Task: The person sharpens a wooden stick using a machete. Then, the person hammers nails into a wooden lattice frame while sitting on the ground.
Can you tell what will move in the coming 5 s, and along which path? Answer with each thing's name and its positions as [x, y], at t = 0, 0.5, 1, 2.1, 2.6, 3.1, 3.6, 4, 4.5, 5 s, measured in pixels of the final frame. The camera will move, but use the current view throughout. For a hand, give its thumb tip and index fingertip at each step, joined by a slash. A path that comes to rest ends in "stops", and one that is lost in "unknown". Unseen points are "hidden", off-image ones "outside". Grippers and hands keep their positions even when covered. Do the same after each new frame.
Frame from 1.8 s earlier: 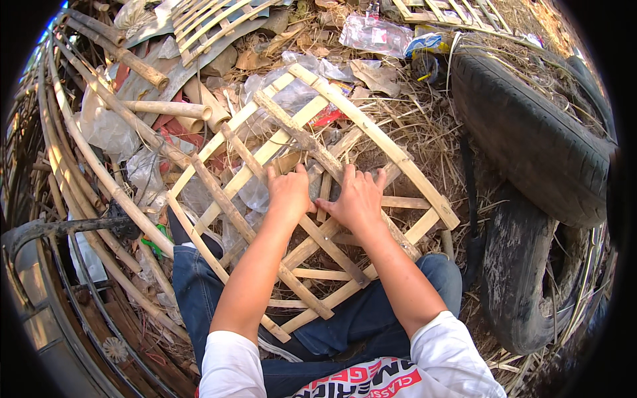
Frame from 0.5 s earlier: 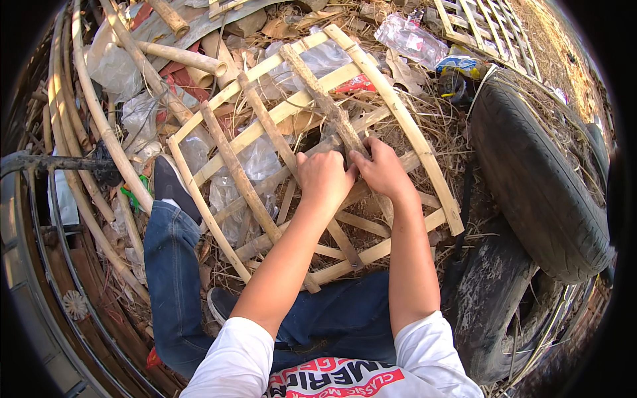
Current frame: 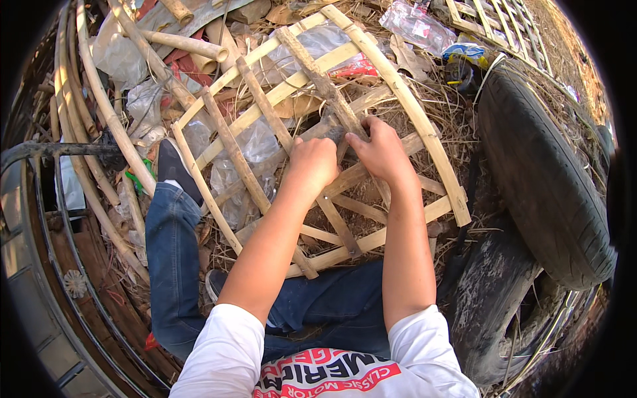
bamboo lattice frame: [318, 144] [312, 147] [307, 151] [308, 165] stops
left hand: [334, 171]/[324, 164] [339, 163]/[324, 160] [346, 164]/[332, 162] [293, 163]/[287, 162] [324, 180]/[313, 193] [323, 174]/[315, 180] [326, 205]/[324, 199] [327, 206]/[326, 199] [328, 202]/[324, 192] [324, 202]/[323, 197]
right hand: [350, 136]/[365, 126] [353, 133]/[366, 129] [357, 127]/[365, 133] [357, 129]/[368, 135] [357, 127]/[366, 132] [343, 124]/[359, 109] [338, 120]/[358, 114] [339, 120]/[361, 109] [335, 119]/[358, 112] [338, 116]/[358, 114]

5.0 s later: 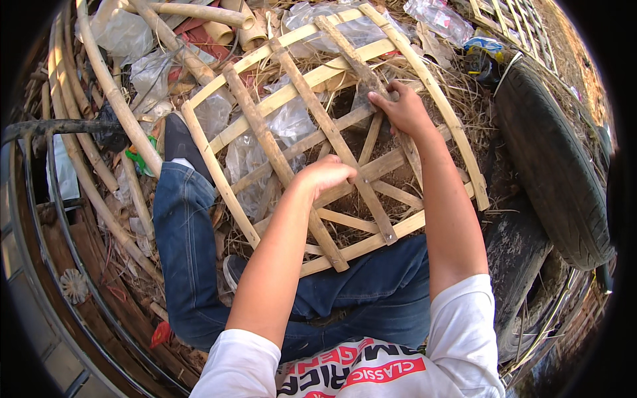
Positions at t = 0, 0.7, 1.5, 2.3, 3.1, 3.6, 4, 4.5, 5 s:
left hand: [356, 180]/[351, 175] [361, 191]/[361, 184] [368, 185]/[360, 172] [364, 188]/[361, 180] [360, 188]/[360, 179] [360, 188]/[360, 181] [360, 188]/[359, 181] [361, 187]/[361, 181] [364, 188]/[357, 172]

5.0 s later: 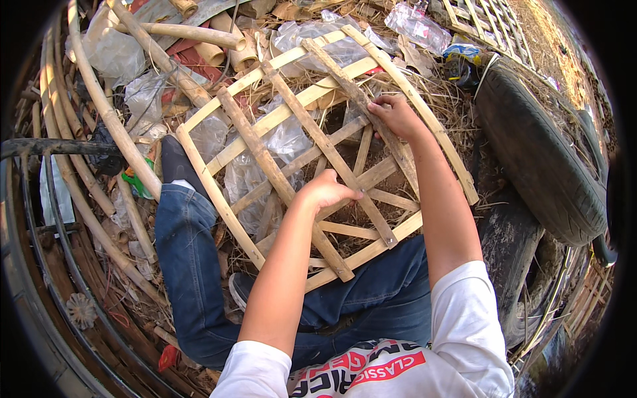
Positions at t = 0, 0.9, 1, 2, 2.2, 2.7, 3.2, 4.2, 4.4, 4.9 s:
left hand: [360, 198]/[351, 183] [392, 158]/[366, 103] [388, 158]/[363, 103] [286, 236]/[240, 179] [240, 247]/[190, 203] [230, 270]/[180, 226] [243, 282]/[193, 233] [261, 291]/[216, 242] [258, 291]/[213, 243] [265, 292]/[225, 245]
right hand: [367, 106]/[373, 108] [400, 106]/[409, 103] [424, 126]/[430, 121] [435, 318]/[439, 313] [433, 319]/[437, 313] [434, 305]/[440, 300] [433, 297]/[437, 296] [434, 298]/[440, 294] [433, 302]/[440, 295] [433, 304]/[438, 300]

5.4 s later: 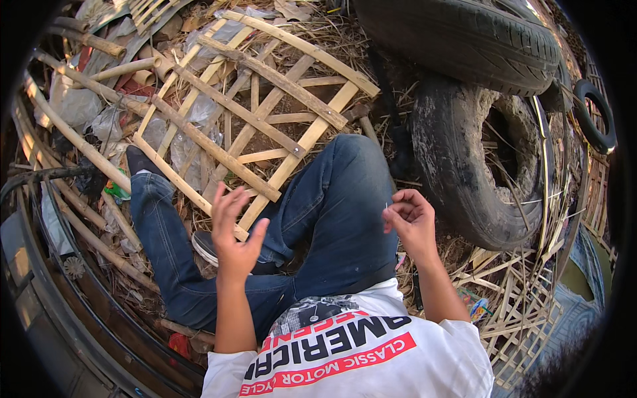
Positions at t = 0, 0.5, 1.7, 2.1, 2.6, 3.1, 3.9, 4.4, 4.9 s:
hammer with pale handle: [367, 127] [367, 127] [367, 127] [367, 127] [367, 127] [367, 127] [367, 127] [377, 159] [395, 164]
small metal nail: [386, 208] [304, 195] [257, 56] [255, 59] [255, 62] [253, 62] [249, 65] [248, 64] [255, 65]
left hand: [261, 222]/[244, 195] [296, 199]/[294, 186] [264, 85]/[250, 55] [265, 84]/[251, 57] [260, 69]/[253, 66] [260, 66]/[254, 67] [254, 67]/[248, 72] [252, 67]/[243, 73] [259, 68]/[252, 72]
right hand: [386, 210]/[391, 202] [308, 202]/[307, 200] [260, 58]/[260, 53] [259, 62]/[260, 58] [260, 65]/[255, 60] [263, 64]/[254, 60] [381, 160]/[379, 152] [389, 194]/[403, 185] [399, 211]/[402, 204]

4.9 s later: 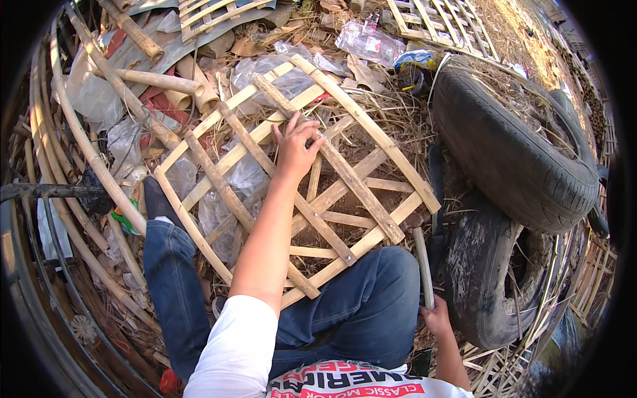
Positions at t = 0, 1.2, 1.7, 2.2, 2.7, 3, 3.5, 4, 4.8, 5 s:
hammer with pale handle: [423, 261] [375, 161] [379, 162] [375, 162] [393, 155] [410, 145] [370, 147] [375, 145] [362, 153] [369, 149]
left hand: [324, 140]/[316, 142] [331, 139]/[325, 129] [331, 141]/[326, 128] [330, 140]/[324, 137] [332, 140]/[326, 132] stops
right hand: [418, 309]/[422, 302] [393, 221]/[401, 210] [398, 226]/[403, 215] [398, 223]/[402, 213] [400, 231]/[401, 224] [391, 219]/[394, 192] [382, 195]/[387, 187] [384, 196]/[387, 190] [378, 198]/[383, 189] [379, 201]/[385, 195]

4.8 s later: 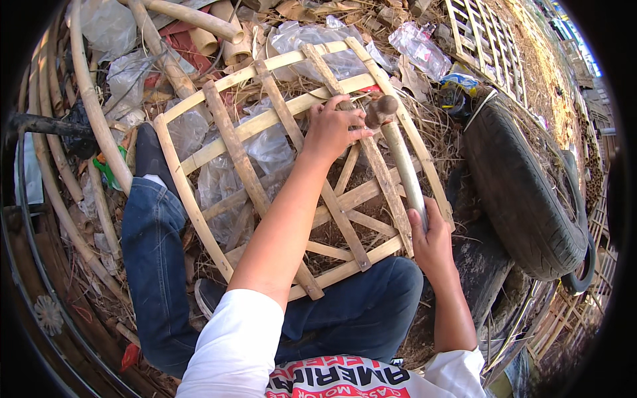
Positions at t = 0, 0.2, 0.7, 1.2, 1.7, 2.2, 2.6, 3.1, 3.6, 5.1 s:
hammer with pale handle: [400, 159] [410, 158] [398, 160] [409, 158] [397, 159] [425, 148] [405, 156] [411, 151] [431, 147] [453, 137]
left hand: [371, 136]/[363, 125] [371, 136]/[364, 124] [369, 135]/[361, 122] [372, 136]/[365, 123] [373, 135]/[364, 121] [374, 139]/[366, 120] [361, 169]/[363, 114] [359, 173]/[361, 106] unknown
right hand: [413, 210]/[417, 202] [415, 215]/[419, 209] [413, 208]/[416, 201] [419, 211]/[418, 204] [415, 206]/[416, 199] [429, 207]/[425, 205] [416, 209]/[417, 201] [416, 213]/[416, 208] [420, 213]/[422, 205] [439, 210]/[434, 208]

